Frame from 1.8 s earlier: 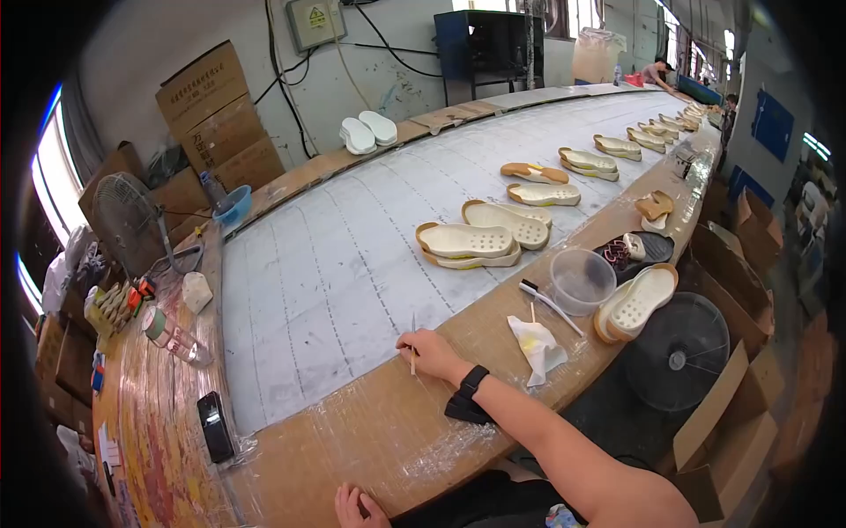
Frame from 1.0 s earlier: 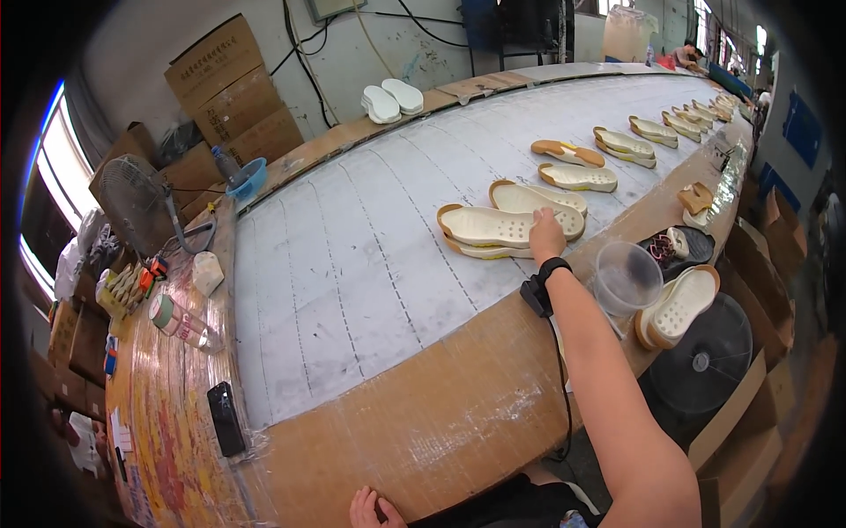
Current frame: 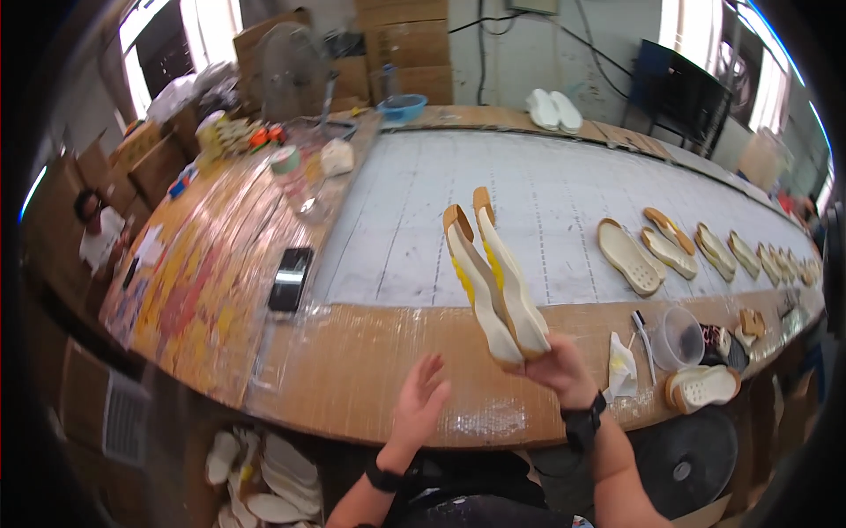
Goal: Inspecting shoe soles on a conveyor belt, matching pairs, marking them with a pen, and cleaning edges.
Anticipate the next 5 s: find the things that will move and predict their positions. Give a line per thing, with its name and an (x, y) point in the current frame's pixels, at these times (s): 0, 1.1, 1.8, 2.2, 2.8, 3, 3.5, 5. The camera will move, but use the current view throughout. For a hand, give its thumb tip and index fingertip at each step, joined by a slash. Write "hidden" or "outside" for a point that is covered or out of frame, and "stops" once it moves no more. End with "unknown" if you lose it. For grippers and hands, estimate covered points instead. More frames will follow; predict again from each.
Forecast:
thin white marking pen: hidden (536, 426) (553, 356) (645, 284) hidden hidden hidden (513, 440)
pair of white and tan soles: (494, 281) (452, 352) (400, 368) (383, 380) (382, 387) (383, 384) (443, 375) (443, 375)
pair of white and tan soles: (632, 256) (632, 256) (632, 256) (603, 256) (607, 249) (583, 242) (500, 301) (447, 366)
left hand: (447, 387)/(430, 353) (449, 372)/(420, 350) (393, 388)/(396, 368) (349, 385)/(337, 369) (345, 394)/(329, 381) (343, 393)/(334, 379) (469, 356)/(430, 318) (417, 376)/(445, 357)
right hand: (534, 332)/(510, 324) (494, 433)/(517, 371) (553, 329)/(536, 309) (629, 269)/(639, 273) (640, 258)/(644, 262) (603, 253)/(604, 255) (544, 353)/(519, 345) (470, 438)/(494, 386)

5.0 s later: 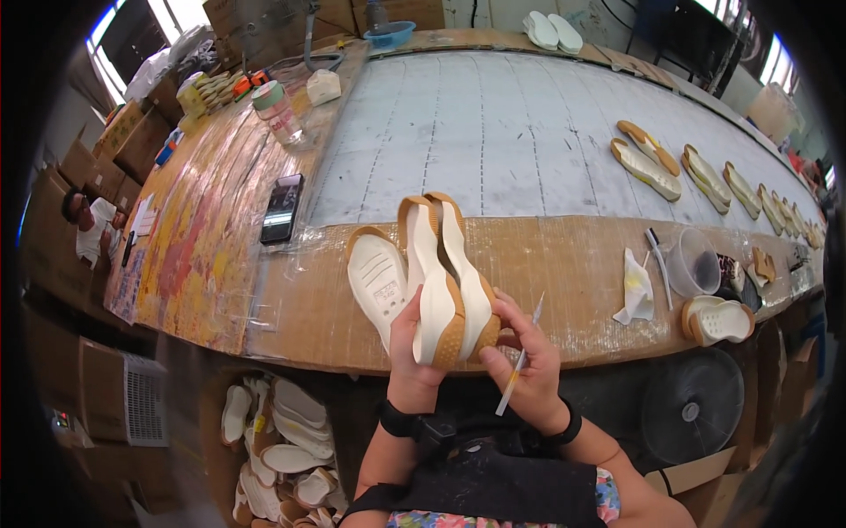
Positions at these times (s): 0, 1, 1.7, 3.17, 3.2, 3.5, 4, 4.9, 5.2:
pair of white and tan soles: (443, 280) (376, 305) (374, 264) (400, 307) stops
white and tan shoe sole: (645, 170) (645, 170) (645, 170) (534, 220) (538, 230) (515, 276) (524, 289) (555, 291) (539, 289)
white and tan shoe sole: (648, 147) (648, 147) (637, 143) (582, 203) (587, 213) (585, 277) (576, 298) (611, 300) (601, 297)
left hand: (411, 294)/(441, 272) (355, 314)/(338, 288) (398, 286)/(399, 285) (484, 355)/(425, 288) (536, 348)/(478, 273) (530, 315)/(520, 275) (586, 355)/(526, 294) (574, 343)/(544, 287) (578, 322)/(535, 267)
right hand: (472, 361)/(496, 299) (594, 153)/(591, 157) (652, 161)/(669, 162) (595, 247)/(572, 226) (595, 266)/(572, 243) (587, 331)/(564, 300) (569, 351)/(557, 315) (593, 356)/(568, 323) (603, 336)/(578, 300)

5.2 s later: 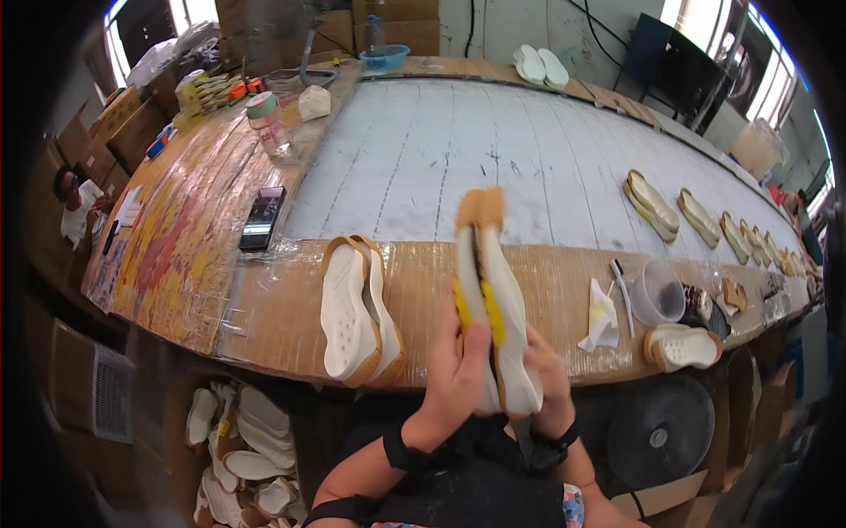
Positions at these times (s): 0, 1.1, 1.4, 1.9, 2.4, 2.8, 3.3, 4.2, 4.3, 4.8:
thin white marking pen: hidden (541, 420) (494, 385) (376, 348) hidden hidden hidden hidden hidden (481, 235)
pair of white and tan soles: (382, 310) (382, 310) (364, 316) (339, 323) (326, 320) (297, 326) (162, 425) hidden hidden hidden
pair of white and tan soles: (348, 312) (348, 312) (330, 319) (303, 330) (303, 349) (295, 368) (169, 464) hidden hidden hidden
white and tan shoe sole: (472, 304) (446, 301) (317, 305) (266, 338) (299, 364) (322, 380) (191, 495) hidden hidden hidden
white and tan shoe sole: (506, 304) (506, 294) (376, 295) (283, 335) (291, 360) (296, 382) (175, 483) hidden hidden hidden
left hand: (492, 328)/(457, 279) (458, 340)/(476, 318) (302, 318)/(335, 310) (265, 350)/(281, 341) (272, 382)/(286, 372) (291, 408)/(302, 393) (196, 502)/(182, 485) (355, 361)/(346, 334) (378, 347)/(368, 319) (348, 319)/(360, 340)
right hand: (526, 347)/(506, 314) (513, 396)/(537, 345) (461, 369)/(453, 329) (347, 349)/(355, 308) (353, 331)/(346, 315) (331, 341)/(327, 315) (167, 422)/(166, 405) (414, 308)/(411, 306) (436, 299)/(431, 298) (477, 224)/(479, 220)

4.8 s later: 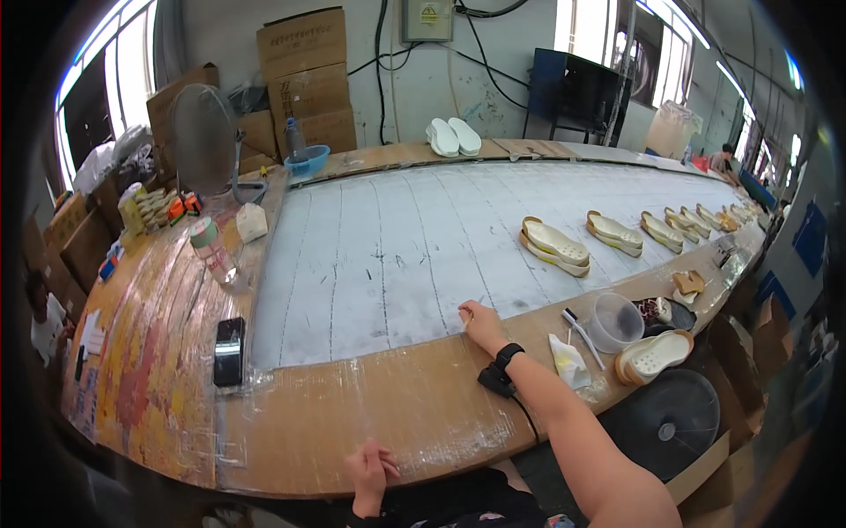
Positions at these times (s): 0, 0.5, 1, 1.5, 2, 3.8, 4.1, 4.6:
left hand: (373, 441)/(389, 455) (375, 452)/(389, 451) (374, 450)/(385, 452) (373, 447)/(386, 452) (371, 448)/(383, 449) (396, 448)/(405, 457) stops
right hand: (461, 311)/(461, 307) (456, 313)/(456, 312) (457, 317)/(456, 313) (459, 316)/(458, 312) (459, 317)/(458, 314) (466, 320)/(462, 315) (466, 319)/(464, 315) (502, 271)/(502, 273)

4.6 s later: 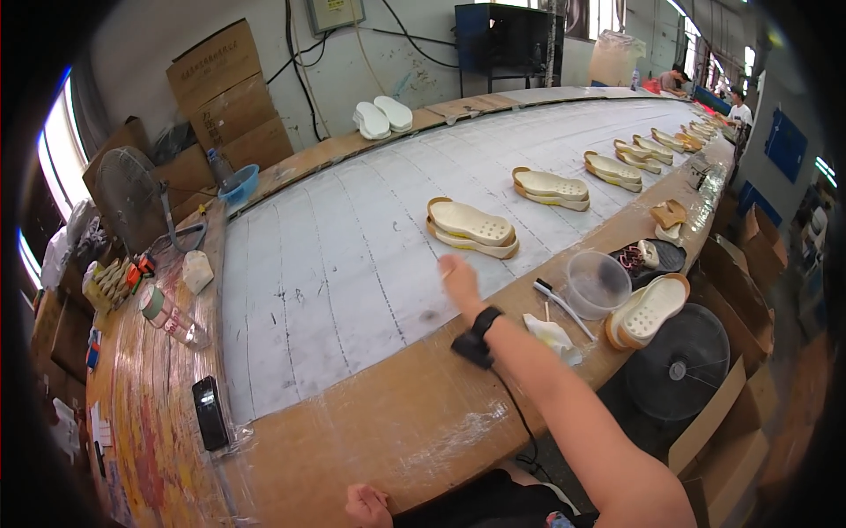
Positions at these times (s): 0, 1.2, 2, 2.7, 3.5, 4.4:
thin white marking pen: hidden hidden hidden (440, 505) (453, 490) hidden
pair of white and tan soles: (472, 227) (363, 310) (305, 520) outside outside hidden
left hand: (363, 486)/(377, 490) (377, 477)/(380, 470) (403, 481)/(336, 454) (337, 481)/(351, 452) outside (334, 476)/(324, 471)
right hand: (443, 261)/(444, 262) (420, 303)/(410, 300) (444, 486)/(425, 451) outside/(400, 469) (409, 487)/(396, 471) (380, 363)/(378, 361)

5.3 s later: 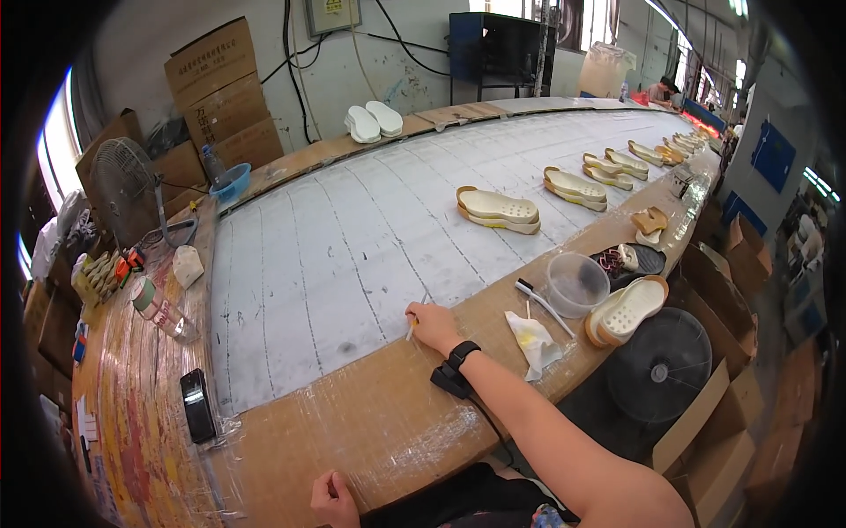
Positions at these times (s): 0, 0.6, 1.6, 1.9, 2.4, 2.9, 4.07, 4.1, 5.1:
thin white marking pen: (414, 323) (415, 324) (421, 319) (423, 319) (426, 317) (430, 316) (436, 313) (436, 313) (452, 288)
left hand: (341, 475)/(328, 470) (330, 480)/(336, 481) (327, 486)/(325, 480) (330, 486)/(331, 481) (341, 486)/(339, 479) (349, 486)/(356, 492) (350, 485)/(361, 483) (350, 485)/(361, 483) (358, 485)/(359, 483)
right hand: (411, 316)/(410, 315) (413, 316)/(413, 314) (420, 313)/(417, 312) (422, 312)/(420, 311) (424, 310)/(423, 309) (429, 310)/(427, 308) (437, 310)/(432, 306) (437, 310)/(432, 306) (446, 278)/(451, 271)

